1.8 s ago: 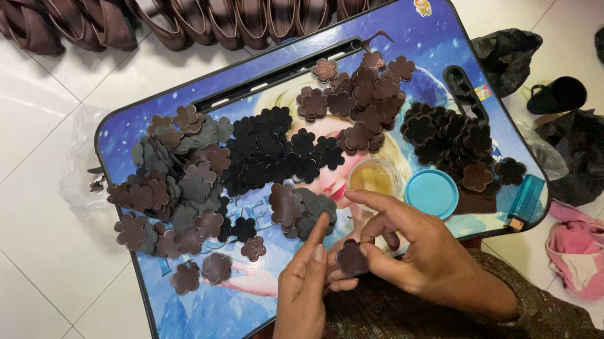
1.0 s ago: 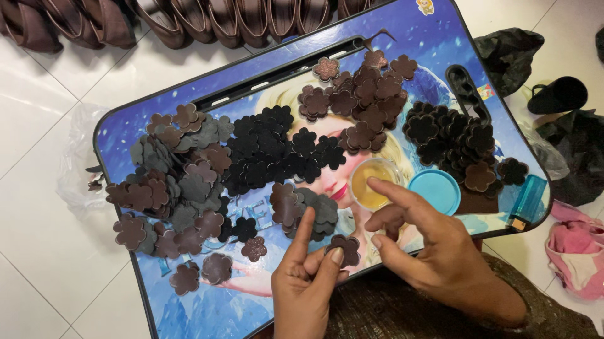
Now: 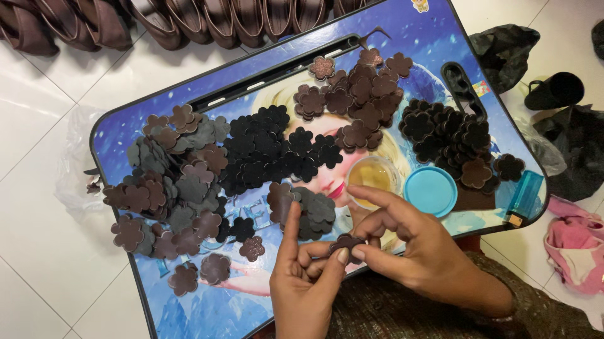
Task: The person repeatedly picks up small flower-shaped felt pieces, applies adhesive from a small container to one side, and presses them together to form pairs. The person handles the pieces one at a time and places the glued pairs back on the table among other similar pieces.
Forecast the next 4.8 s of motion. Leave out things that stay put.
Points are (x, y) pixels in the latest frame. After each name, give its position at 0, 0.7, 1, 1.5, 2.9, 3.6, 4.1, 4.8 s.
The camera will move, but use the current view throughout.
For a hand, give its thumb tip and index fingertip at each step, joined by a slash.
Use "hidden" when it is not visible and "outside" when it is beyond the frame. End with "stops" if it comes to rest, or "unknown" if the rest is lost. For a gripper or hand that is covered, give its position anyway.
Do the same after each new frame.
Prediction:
brown flower-shaped piece pair: (346, 247) (347, 248) (352, 245) (373, 228) hidden (416, 155) stops
brown flower piece with white back: hidden hidden hidden hidden (252, 248) (328, 239) (336, 242) (343, 242)
left hand: (342, 253)/(293, 207) (343, 255)/(293, 207) (342, 256)/(296, 213) (342, 254)/(310, 217) (245, 260)/(242, 253) (314, 245)/(295, 222) (322, 246)/(302, 223) (313, 246)/(307, 233)
right hand: (361, 254)/(354, 189) (359, 257)/(349, 195) (360, 259)/(354, 196) (386, 235)/(386, 177) (374, 234)/(385, 198) (370, 256)/(350, 243) (361, 253)/(341, 240) (359, 259)/(365, 235)

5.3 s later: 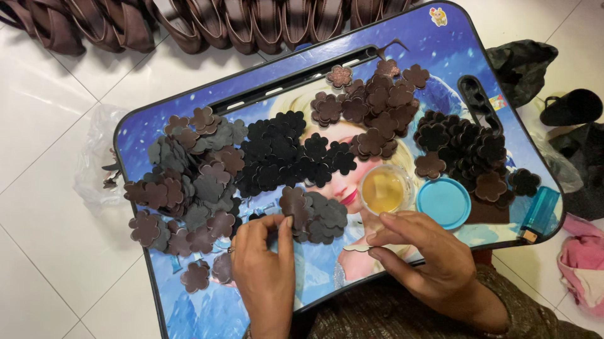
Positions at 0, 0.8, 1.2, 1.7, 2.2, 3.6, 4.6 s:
brown flower piece with white back: (357, 248) (358, 253) (357, 261) (359, 268) (355, 260) (358, 249) (359, 245)
brown flower piece with grey back: (296, 208) (333, 248) (352, 259) (357, 268) (355, 262) (359, 250) (360, 246)
left hand: (288, 223)/(279, 224) (324, 250)/(308, 215) (323, 248)/(319, 212) (330, 253)/(322, 212) (352, 268)/(316, 214) (355, 266)/(298, 209) (355, 256)/(295, 211)
right hand: (374, 252)/(386, 212) (382, 255)/(380, 193) (375, 258)/(366, 191) (374, 265)/(358, 189) (368, 261)/(360, 195) (374, 257)/(373, 193) (374, 253)/(378, 187)

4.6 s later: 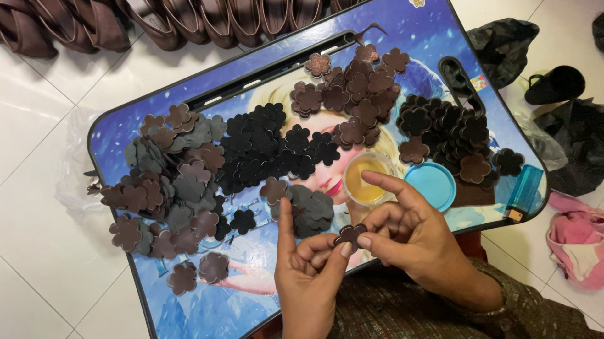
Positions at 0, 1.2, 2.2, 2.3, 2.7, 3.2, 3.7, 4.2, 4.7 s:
brown flower piece with white back: (350, 235) (444, 149) hidden hidden hidden hidden hidden hidden hidden
brown flower piece with grey back: (350, 236) (444, 150) (411, 128) stops
left hand: (346, 247)/(285, 206) (272, 202)/(260, 190) (266, 230)/(260, 223) (274, 234)/(269, 225) (292, 240)/(288, 224) (286, 237)/(289, 223) (291, 234)/(293, 225) (314, 240)/(311, 231) (292, 240)/(289, 226)
right hand: (365, 243)/(366, 177) (449, 153)/(484, 96) (408, 182)/(423, 146) (376, 218)/(384, 180) (353, 225)/(364, 182) (352, 223)/(363, 181) (365, 233)/(382, 201) (351, 261)/(353, 201) (346, 229)/(344, 202)

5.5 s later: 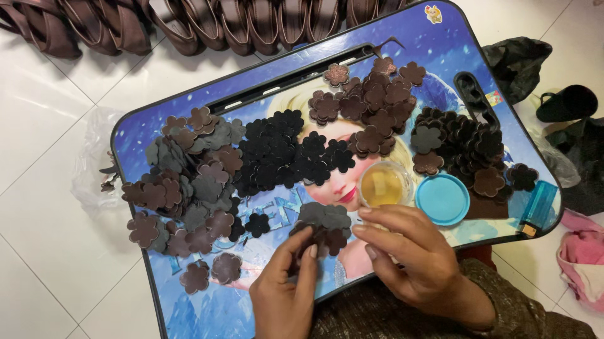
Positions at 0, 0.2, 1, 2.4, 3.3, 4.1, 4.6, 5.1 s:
black flower piece with white back: (257, 224) (257, 224) (306, 243) (348, 242) (337, 244) (339, 242) (354, 247) (354, 247)
left hand: (313, 253)/(306, 232) (308, 253)/(286, 224) (297, 237)/(292, 232) (332, 253)/(297, 209) (322, 252)/(287, 215) (323, 249)/(288, 214) (338, 253)/(301, 213) (336, 254)/(300, 211)
right hand: (370, 244)/(359, 226) (376, 241)/(372, 223) (375, 251)/(365, 236) (368, 255)/(354, 243) (375, 236)/(388, 195) (379, 255)/(390, 222) (383, 265)/(362, 249) (377, 259)/(361, 245)

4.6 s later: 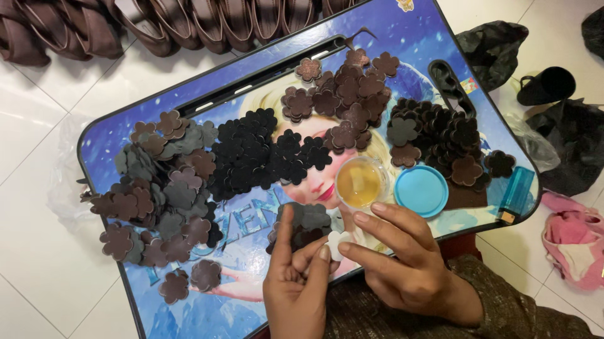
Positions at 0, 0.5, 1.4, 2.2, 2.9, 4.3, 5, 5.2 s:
black flower piece with white back: (338, 245) (338, 245) (346, 284) (347, 263) (349, 270) (341, 264) (341, 260) (344, 260)
left hand: (325, 251)/(287, 212) (323, 251)/(286, 210) (327, 280)/(304, 236) (288, 264)/(281, 264) (314, 256)/(314, 226) (333, 265)/(307, 224) (340, 268)/(292, 222) (341, 268)/(293, 221)
right hand: (370, 260)/(346, 246) (363, 255)/(345, 242) (365, 284)/(360, 271) (365, 262)/(371, 209) (361, 265)/(343, 194) (366, 256)/(358, 188) (359, 271)/(353, 200) (356, 266)/(351, 197)

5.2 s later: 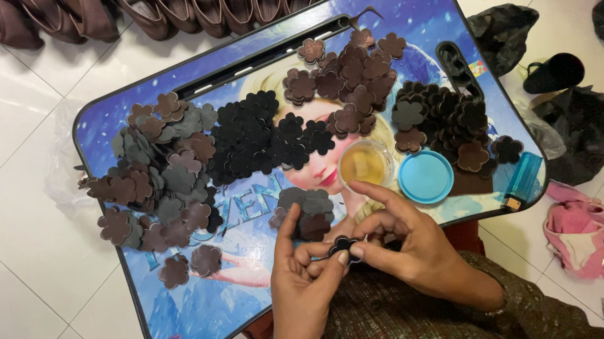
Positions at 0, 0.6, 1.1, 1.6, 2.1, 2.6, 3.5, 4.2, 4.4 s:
black flower piece with white back: (344, 249) (345, 251) (355, 252) (358, 249) (382, 217) (459, 146) (452, 147) stops
left hand: (341, 256)/(293, 210) (340, 258)/(297, 211) (355, 268)/(298, 208) (357, 261)/(304, 204) (343, 267)/(295, 212) (305, 251)/(263, 219) (301, 250)/(264, 218) (298, 253)/(270, 226) (297, 253)/(270, 227)
right hand: (357, 254)/(353, 185) (358, 257)/(351, 187) (362, 254)/(357, 192) (365, 254)/(361, 186) (394, 220)/(404, 150) (468, 162)/(536, 86) (515, 170)/(597, 103) (484, 120)/(557, 44) (477, 173)/(535, 99)

